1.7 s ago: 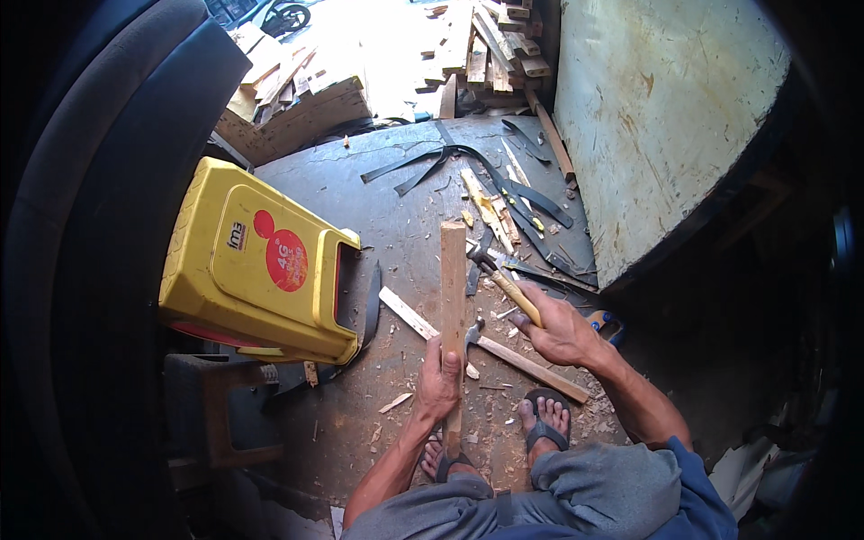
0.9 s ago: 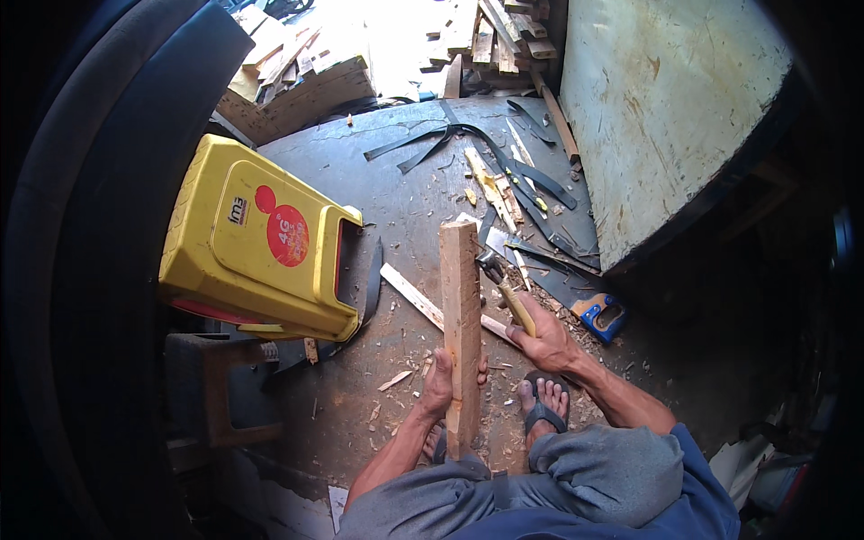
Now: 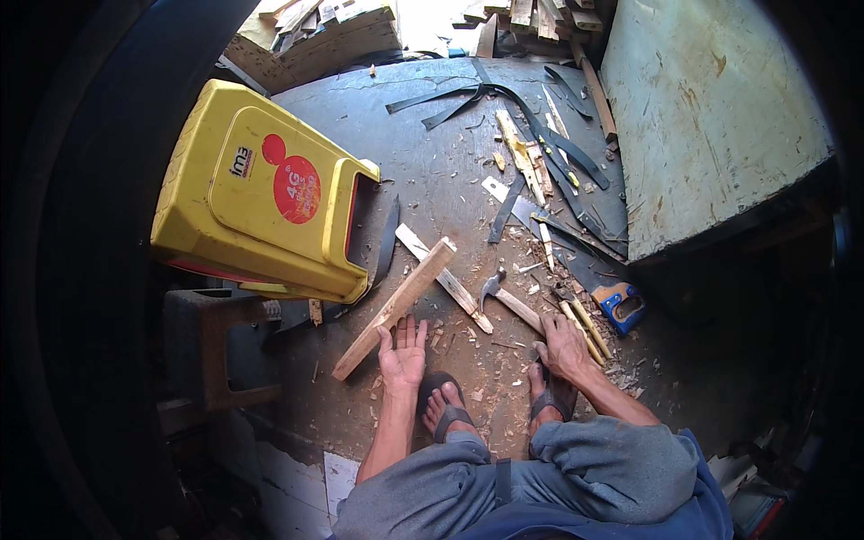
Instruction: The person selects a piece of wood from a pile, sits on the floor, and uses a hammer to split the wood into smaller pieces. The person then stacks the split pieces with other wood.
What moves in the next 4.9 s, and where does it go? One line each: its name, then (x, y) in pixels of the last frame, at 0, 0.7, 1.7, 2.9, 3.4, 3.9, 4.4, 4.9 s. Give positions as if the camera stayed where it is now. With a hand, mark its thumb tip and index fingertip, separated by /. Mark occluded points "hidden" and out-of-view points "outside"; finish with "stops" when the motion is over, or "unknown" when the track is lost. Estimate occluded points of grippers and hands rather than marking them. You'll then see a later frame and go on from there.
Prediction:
thick wooden plank: (396, 308) (391, 280) (402, 282) (419, 296) (422, 293) stops
claw hammer with wooden handle: (529, 316) (544, 316) (544, 316) (468, 247) (439, 212) (470, 221) (490, 195) (492, 241)
left hand: (373, 327)/(393, 317) (386, 323)/(367, 319) (398, 317)/(376, 300) (424, 320)/(392, 287) stops
right hand: (539, 347)/(545, 316) (462, 303)/(467, 276) (498, 309)/(499, 290) (491, 262)/(502, 247) (477, 247)/(495, 236) (489, 258)/(507, 247) (516, 226)/(532, 227) (506, 256)/(527, 254)

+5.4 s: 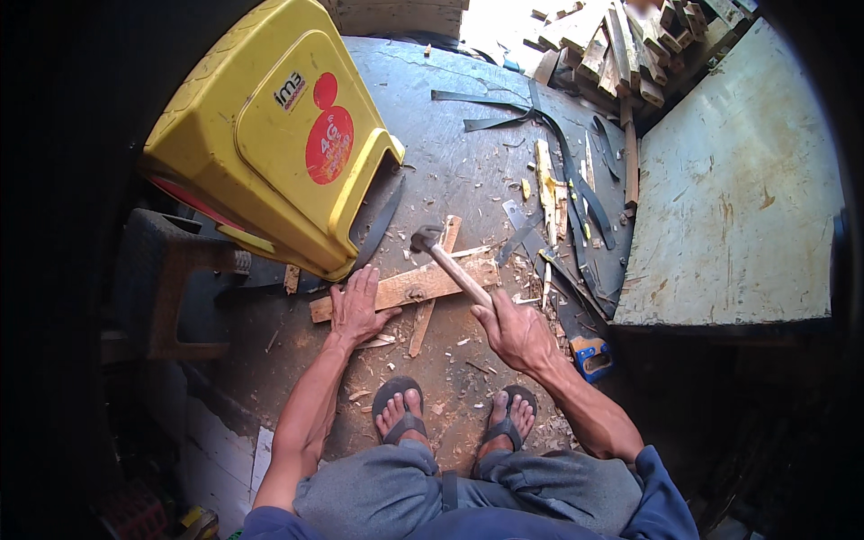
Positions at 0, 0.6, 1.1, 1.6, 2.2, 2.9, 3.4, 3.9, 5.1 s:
claw hammer with wooden handle: (466, 282) (576, 282) (553, 310) (533, 286) (535, 308) (472, 314) (530, 289) (535, 288) (509, 291)
right hand: (480, 311)/(498, 307) (580, 260)/(568, 280) (549, 297)/(545, 319) (535, 284)/(528, 311) (534, 296)/(525, 318) (478, 336)/(489, 335) (520, 315)/(534, 317) (520, 314)/(533, 313) (510, 315)/(524, 311)

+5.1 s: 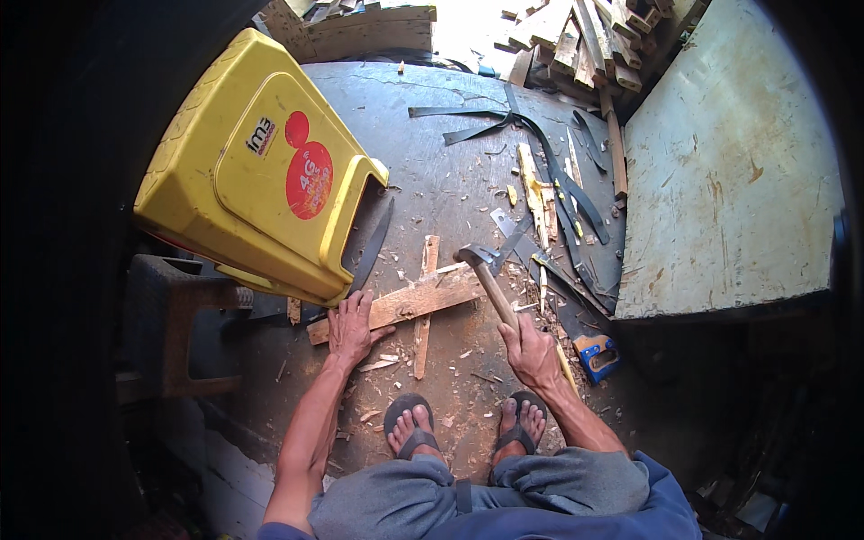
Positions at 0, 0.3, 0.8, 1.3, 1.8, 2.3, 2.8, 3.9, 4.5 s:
thick wooden plank: (398, 306) (398, 307) (396, 303) (448, 253) outside hidden hidden hidden hidden
claw hammer with wooden handle: (501, 302) (491, 314) (491, 298) (525, 353) stops
left hand: (390, 328)/(368, 288) (391, 333)/(370, 292) (391, 328)/(369, 292) (469, 305)/(456, 290) (432, 368)/(436, 371) (431, 360)/(426, 356) (435, 332)/(413, 319) (451, 419)/(444, 407) (444, 410)/(439, 411)
right hand: (505, 325)/(519, 319) (499, 336)/(516, 328) (493, 319)/(512, 322) (461, 376)/(472, 325) (603, 32)/(598, 35) (536, 261)/(531, 249) (536, 369)/(534, 357) (623, 151)/(616, 118) (491, 442)/(501, 419)

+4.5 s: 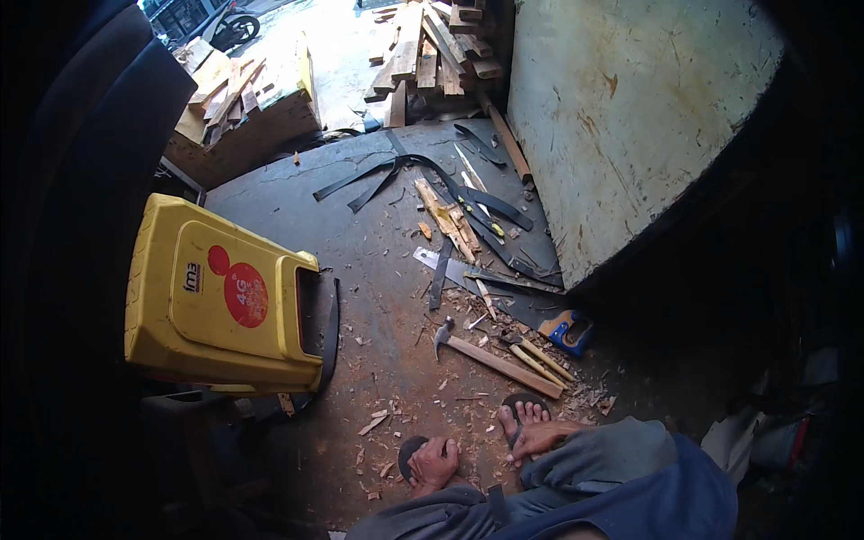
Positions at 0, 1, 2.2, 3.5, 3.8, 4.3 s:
bunch of split wood pieces: (447, 220) (447, 220) (447, 220) (455, 224) (457, 207) (368, 304)
left hand: (450, 442)/(446, 444) (448, 444)/(445, 448) (451, 450)/(447, 457) (456, 456)/(452, 458) (451, 448)/(448, 453) outside
right hand: (507, 453)/(511, 429) (522, 387)/(527, 362) (494, 217)/(501, 206) (455, 229)/(476, 205) (456, 225)/(474, 201) (396, 301)/(377, 334)

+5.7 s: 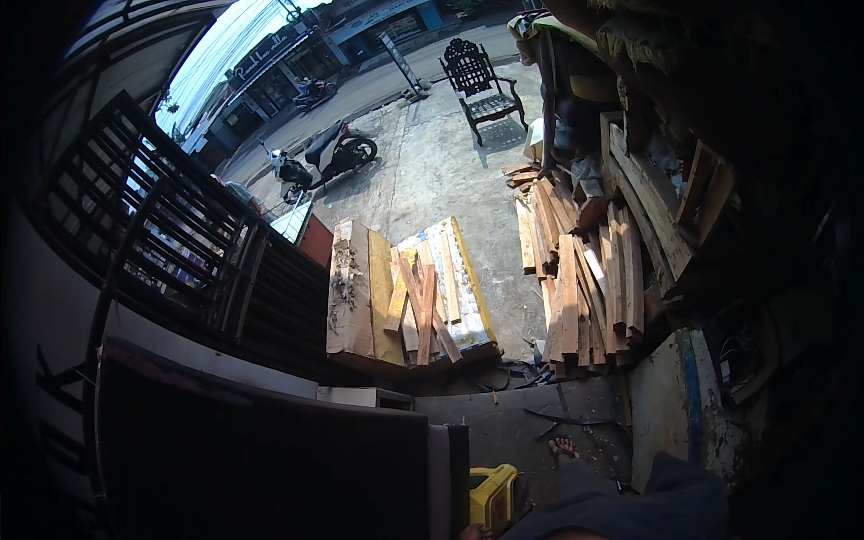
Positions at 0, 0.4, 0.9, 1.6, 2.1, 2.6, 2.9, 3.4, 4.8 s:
bundle of long pale planks: (622, 270) (622, 270) (622, 270) (622, 270) (622, 270) (629, 274) (627, 280) (578, 281) (432, 320)
left hand: (483, 513)/(487, 514) (475, 484)/(477, 484) (492, 532)/(492, 531) (503, 514)/(503, 514) (527, 458)/(529, 463) (606, 311)/(601, 319) (632, 302)/(617, 307) (565, 312)/(566, 319) (504, 361)/(510, 368)
right hand: (618, 483)/(621, 482) (617, 435)/(615, 433) outside outside (616, 461)/(616, 462) (641, 321)/(656, 325) (637, 319)/(644, 320) (566, 332)/(587, 327) (546, 356)/(558, 348)

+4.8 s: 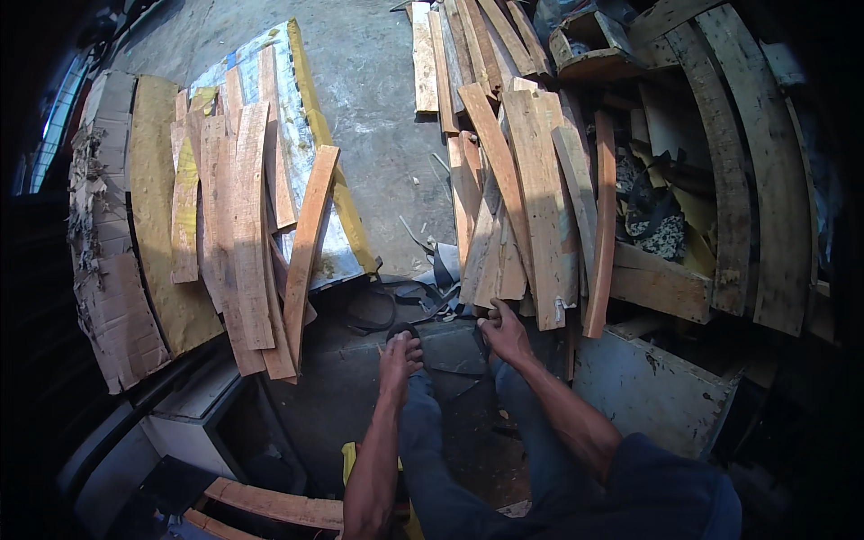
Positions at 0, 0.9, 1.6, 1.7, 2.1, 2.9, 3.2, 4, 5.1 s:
bundle of reddish and pale planks: (527, 202) (530, 213) (520, 202) (497, 197) (304, 290) (394, 270) stops
bundle of planks with a green-stained board: hidden hidden hidden hidden (535, 250) (546, 228) (537, 219) (522, 229) (280, 283)
left hand: (397, 333)/(407, 332) (509, 215)/(498, 216) (502, 217)/(502, 216) (479, 221)/(483, 215) (250, 247)/(206, 265) (451, 246)/(432, 225) (488, 245)/(470, 246) (493, 251)/(474, 249) (360, 284)/(343, 271)
right hand: (480, 323)/(495, 299) (549, 276)/(583, 250) (509, 298)/(542, 251) (497, 303)/(527, 252) (323, 315)/(309, 231) (562, 241)/(577, 228) (560, 257)/(575, 240) (528, 268)/(535, 238) (450, 270)/(443, 250)

